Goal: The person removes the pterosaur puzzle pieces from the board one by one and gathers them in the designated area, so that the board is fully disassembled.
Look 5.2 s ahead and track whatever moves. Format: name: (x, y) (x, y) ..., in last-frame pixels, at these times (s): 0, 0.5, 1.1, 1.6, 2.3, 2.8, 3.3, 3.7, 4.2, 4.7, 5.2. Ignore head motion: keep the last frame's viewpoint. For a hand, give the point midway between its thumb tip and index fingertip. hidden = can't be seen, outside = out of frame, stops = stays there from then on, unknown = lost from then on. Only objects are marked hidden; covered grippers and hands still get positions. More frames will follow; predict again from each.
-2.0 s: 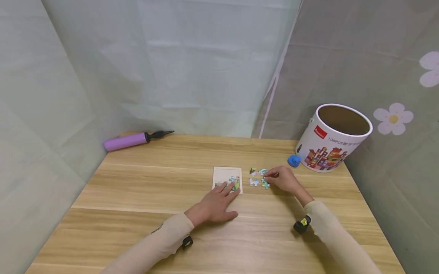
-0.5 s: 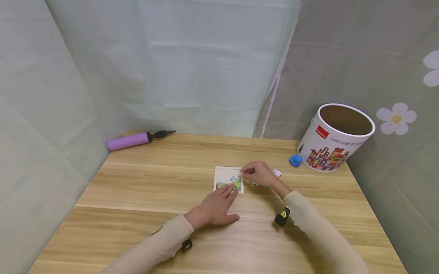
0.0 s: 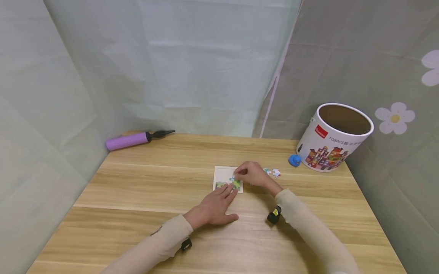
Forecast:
light blue and white puzzle piece: (234, 179) (234, 178) (234, 179) (234, 179) (235, 178) (240, 177) (257, 177) (271, 180) (277, 182) stops
right hand: (226, 176) (226, 178) (226, 179) (226, 176) (226, 176) (233, 173) (251, 173) (263, 176) (271, 179) stops

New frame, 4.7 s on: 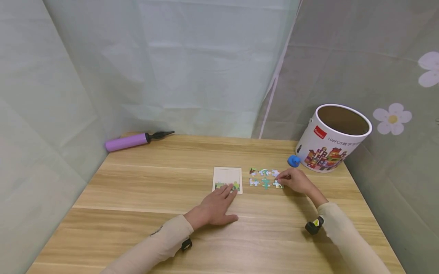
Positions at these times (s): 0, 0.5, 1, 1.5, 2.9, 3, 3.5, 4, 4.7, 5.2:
green and purple corner puzzle piece: (219, 186) (219, 186) (219, 186) (219, 186) (219, 187) (219, 187) (219, 186) (221, 185) (243, 184) (252, 188)
right hand: (270, 181) (268, 179) (250, 175) (229, 176) (212, 184) (211, 184) (211, 183) (214, 179) (236, 178) (245, 183)

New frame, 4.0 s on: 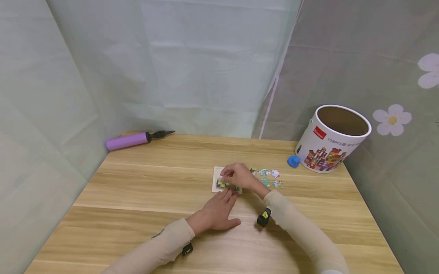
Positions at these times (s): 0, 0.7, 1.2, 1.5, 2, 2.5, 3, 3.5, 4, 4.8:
green and purple corner puzzle piece: (221, 184) (243, 183) (251, 188) (252, 192) stops
right hand: (214, 179) (236, 178) (244, 183) (246, 187) (246, 189) (246, 188) (236, 180) (222, 180) (217, 183) (217, 185)

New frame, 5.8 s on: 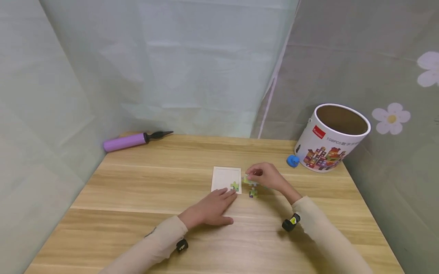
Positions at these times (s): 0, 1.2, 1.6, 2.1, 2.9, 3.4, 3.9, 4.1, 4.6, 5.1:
green edge puzzle piece: (250, 182) (264, 194) stops
right hand: (239, 177) (256, 191) (256, 191) (257, 192) (254, 187) (235, 183) (228, 184) stops

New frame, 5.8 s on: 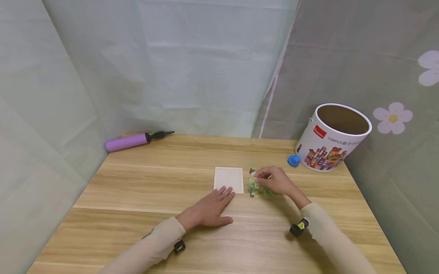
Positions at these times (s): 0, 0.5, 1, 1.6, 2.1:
green and teal corner puzzle piece: (254, 185) (268, 188) (277, 192) (281, 195) (280, 195)
right hand: (248, 180) (262, 182) (272, 186) (275, 190) (274, 191)

